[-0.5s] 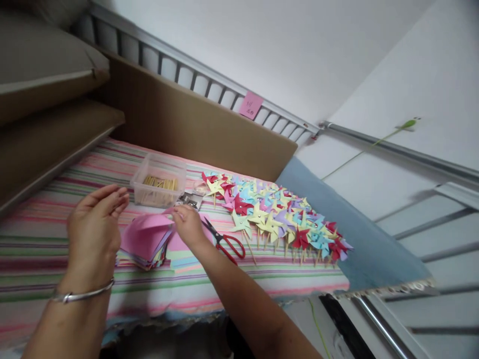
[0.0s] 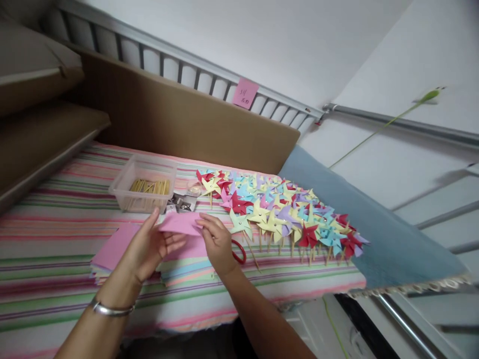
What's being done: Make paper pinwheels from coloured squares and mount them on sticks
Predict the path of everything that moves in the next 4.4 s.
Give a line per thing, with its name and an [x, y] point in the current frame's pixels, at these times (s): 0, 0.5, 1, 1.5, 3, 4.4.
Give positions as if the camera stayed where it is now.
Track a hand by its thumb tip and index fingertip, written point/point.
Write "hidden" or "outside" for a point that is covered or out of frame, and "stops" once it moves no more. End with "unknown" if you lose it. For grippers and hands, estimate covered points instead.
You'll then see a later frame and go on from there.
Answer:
pink paper square: [180, 223] [193, 219] [185, 207] [174, 198] [202, 219] [180, 207]
red-handled scissors: [237, 250] [237, 250] [220, 249] [226, 245] [232, 223] [215, 256]
left hand: [166, 212]/[180, 220] [190, 219]/[190, 215] [182, 211]/[179, 207] [173, 199]/[170, 199] [208, 220]/[203, 216] [179, 209]/[178, 206]
right hand: [205, 227]/[195, 221] [219, 229]/[210, 222] [228, 259]/[220, 240] [228, 253]/[224, 231] [217, 227]/[222, 215] [195, 255]/[193, 256]

